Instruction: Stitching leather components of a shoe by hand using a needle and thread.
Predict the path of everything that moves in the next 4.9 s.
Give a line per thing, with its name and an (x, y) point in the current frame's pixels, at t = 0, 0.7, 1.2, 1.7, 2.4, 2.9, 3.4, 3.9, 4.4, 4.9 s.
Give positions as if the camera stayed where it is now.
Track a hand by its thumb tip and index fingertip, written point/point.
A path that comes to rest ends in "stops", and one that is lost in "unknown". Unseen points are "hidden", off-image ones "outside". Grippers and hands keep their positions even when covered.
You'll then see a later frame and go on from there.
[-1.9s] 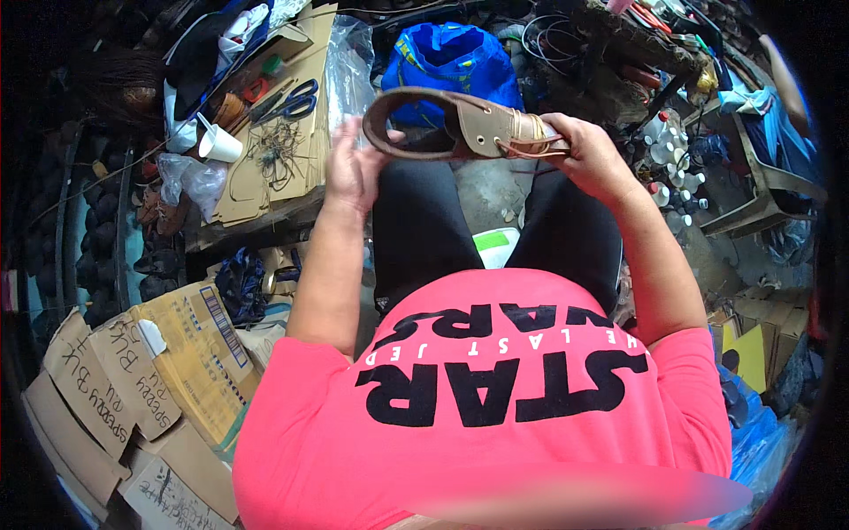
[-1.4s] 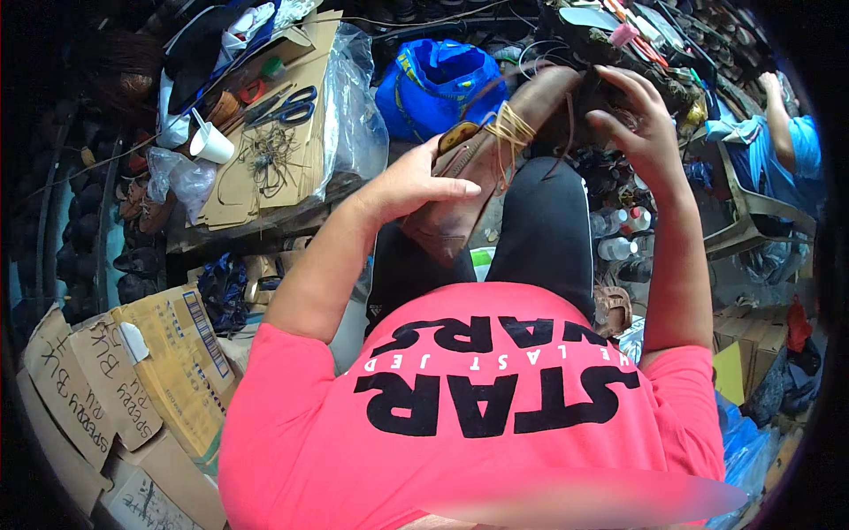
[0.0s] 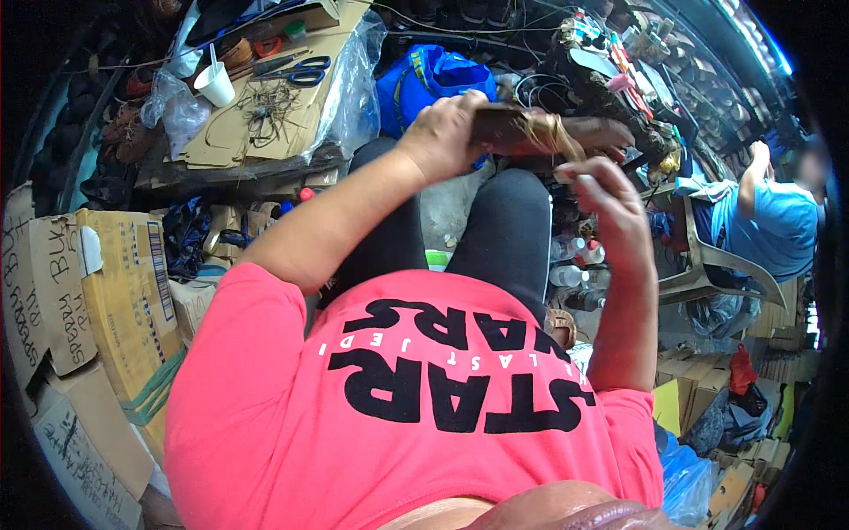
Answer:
brown leather shoe upper: (531, 132) (515, 128) (491, 144) (467, 198) (483, 200) (474, 206) (475, 209) (488, 203) (484, 206) (475, 212)
tan stitching thread: (547, 134) (542, 118) (547, 180) (540, 190) (516, 221) stops
left hand: (494, 149)/(495, 106) (494, 159)/(473, 117) (447, 165)/(449, 114) (453, 228)/(447, 167) (513, 194)/(504, 186) (497, 164)/(498, 169) (435, 141)/(424, 121) (471, 265)/(484, 201) (475, 268)/(475, 204) (475, 256)/(462, 199)
right hand: (575, 179)/(565, 181) (599, 170)/(595, 164) (804, 315)/(803, 318) unknown

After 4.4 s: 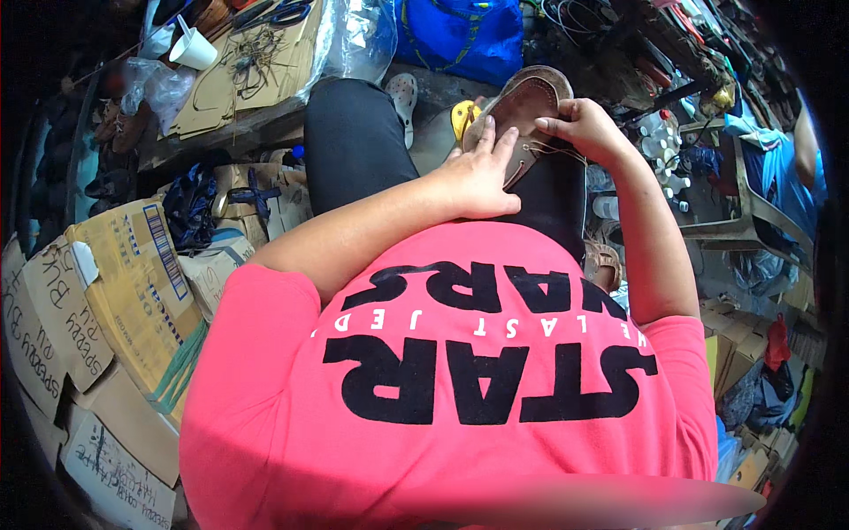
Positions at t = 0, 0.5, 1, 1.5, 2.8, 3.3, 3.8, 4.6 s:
brown leather shoe upper: (517, 130) (506, 137) (498, 146) (492, 139) stops
tan stitching thread: (557, 151) (557, 151) (536, 138) (462, 122) (538, 147) (574, 145) (580, 155) (593, 156)
left hand: (510, 202)/(507, 127) (509, 188)/(491, 122) (520, 141)/(523, 133) (321, 198)/(330, 179) (457, 157)/(462, 128) (526, 89)/(532, 61) (550, 38)/(543, 71) (568, 149)/(556, 132)
right hand: (536, 124)/(541, 124) (514, 113)/(524, 115) (544, 127)/(541, 124) (578, 167)/(581, 160) (674, 209)/(676, 211) (789, 189)/(777, 156) unknown

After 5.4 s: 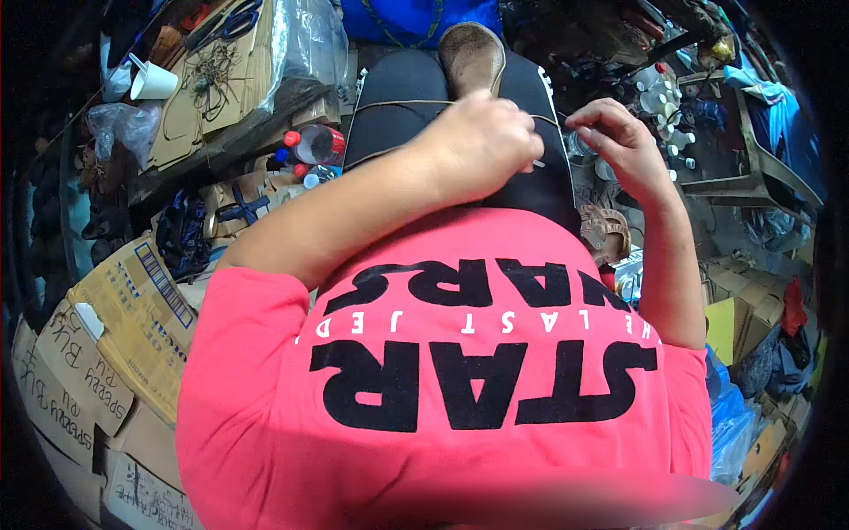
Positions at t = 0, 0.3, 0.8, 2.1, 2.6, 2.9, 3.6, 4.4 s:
brown leather shoe upper: (471, 82) (472, 126) (476, 128) (473, 121) (476, 115) (478, 115) (474, 107) (473, 107)
tan stitching thread: (547, 121) (501, 113) (436, 107) (423, 103) (422, 93) (427, 88) (497, 116) (501, 116)
metal sewing needle: (537, 163) (508, 123) (505, 117) (495, 112) (488, 89) (486, 93) (488, 107) (490, 113)
left hand: (513, 163)/(515, 154) (478, 37)/(480, 40) (479, 94)/(486, 61) (462, 95)/(489, 99) (469, 93)/(488, 95) (472, 94)/(491, 97) (464, 129)/(457, 111) (454, 126)/(459, 119)
right hand: (581, 130)/(569, 120) (535, 124)/(519, 109) (523, 116)/(509, 105) (515, 104)/(505, 96) (513, 87)/(502, 89) (509, 93)/(499, 92) (517, 110)/(495, 100) (521, 113)/(497, 104)

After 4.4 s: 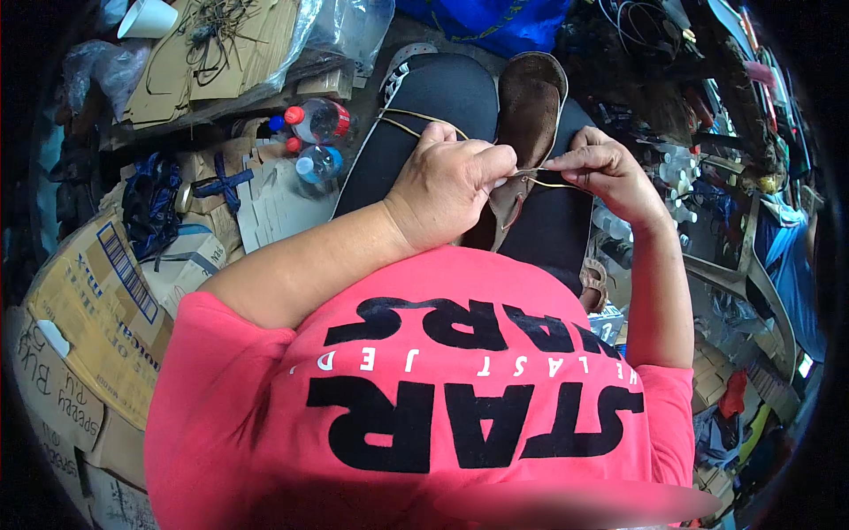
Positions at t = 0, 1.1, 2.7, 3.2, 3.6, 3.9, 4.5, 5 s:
tan stitching thread: (547, 184) (396, 113) (499, 153) (497, 152) (537, 194) (510, 146) (513, 142) (518, 137)
left hand: (494, 179)/(505, 177) (506, 173)/(506, 157) (464, 130)/(514, 130) (461, 143)/(477, 142) (489, 155)/(507, 153) (487, 158)/(504, 158) (494, 164)/(511, 165) (485, 160)/(507, 165)
right hand: (564, 181)/(545, 165) (557, 149)/(563, 155) (547, 212)/(539, 184) (551, 213)/(541, 182) (567, 202)/(545, 181) stops

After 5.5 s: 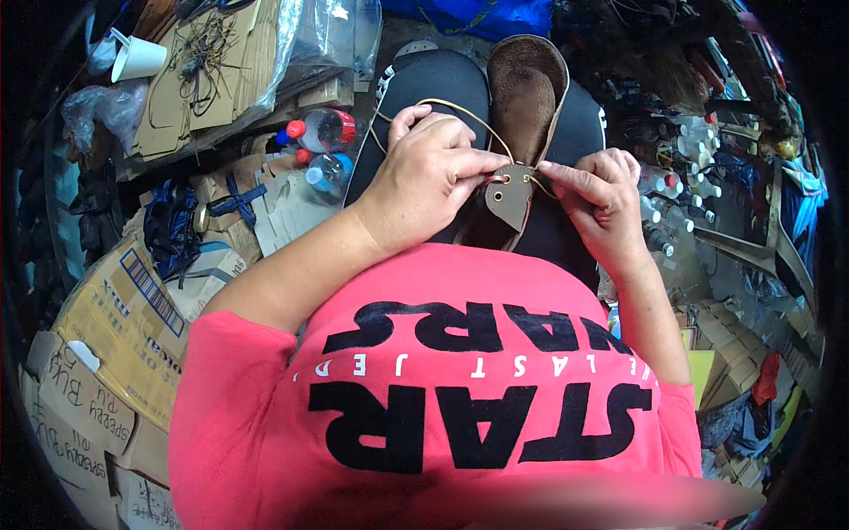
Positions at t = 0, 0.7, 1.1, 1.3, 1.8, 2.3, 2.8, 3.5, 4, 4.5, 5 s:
brown leather shoe upper: (515, 156) (514, 156) (514, 153) (515, 154) (517, 163) (514, 154) (515, 151) (516, 159) (521, 179) stops
tan stitching thread: (484, 125) (485, 127) (506, 148) (491, 136) (548, 179) (504, 129) (508, 133) (490, 99) (548, 186) (540, 174) (548, 186)
metal sewing needle: hidden hidden (503, 154) hidden hidden hidden hidden hidden hidden (516, 150) (538, 159)
left hand: (480, 178)/(497, 169) (478, 173)/(486, 162) (481, 156)/(488, 149) (473, 158)/(491, 156) (481, 144)/(504, 145) (479, 154)/(502, 153) (486, 151)/(506, 151) (497, 158)/(504, 148) (489, 150)/(512, 148) (495, 162)/(504, 151) (512, 156)/(519, 147)
right hand: (564, 193)/(544, 169) (561, 185)/(545, 162) (562, 178)/(545, 157) (563, 179)/(547, 161) (573, 178)/(546, 161) (571, 181)/(547, 162) (565, 179)/(545, 158) (552, 175)/(544, 153) (558, 179)/(552, 164) (550, 178)/(551, 159) (544, 169)/(551, 163)

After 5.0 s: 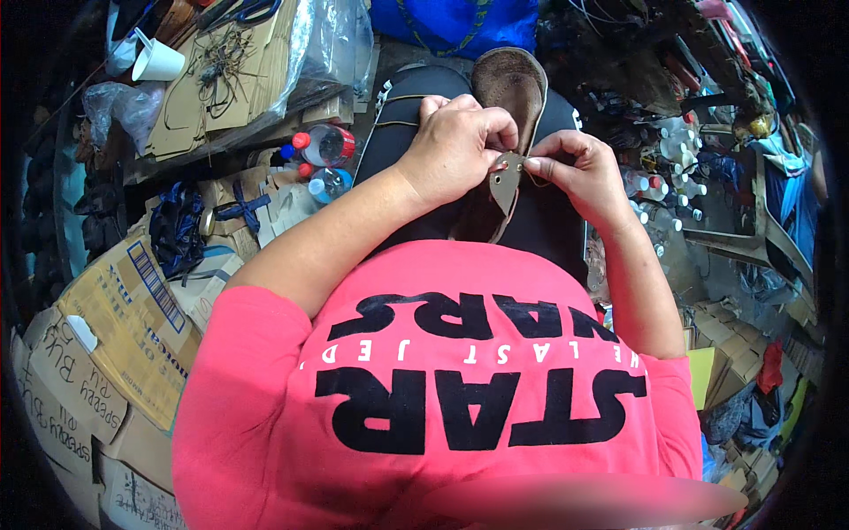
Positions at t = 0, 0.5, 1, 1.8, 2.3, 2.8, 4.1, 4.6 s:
brown leather shoe upper: (505, 152) (507, 147) (510, 156) (490, 166) stops
tan stitching thread: (533, 180) (540, 171) (557, 157) (526, 145) (534, 192) (529, 167) (531, 159) (545, 167)
metal sewing needle: (510, 156) (488, 154) hidden hidden hidden hidden hidden hidden
left hand: (499, 155)/(505, 146) (481, 147)/(482, 143) (487, 154)/(489, 147) (408, 142)/(423, 140) (283, 27)/(315, 44) (161, 83)/(160, 75) (211, 74)/(207, 93) (437, 84)/(455, 34)
right hand: (529, 166)/(535, 160) (546, 165)/(555, 160) (590, 154)/(598, 152) (589, 159)/(582, 153) (783, 169)/(773, 165) (731, 243)/(732, 238) (678, 206)/(670, 211) (680, 210)/(678, 197)

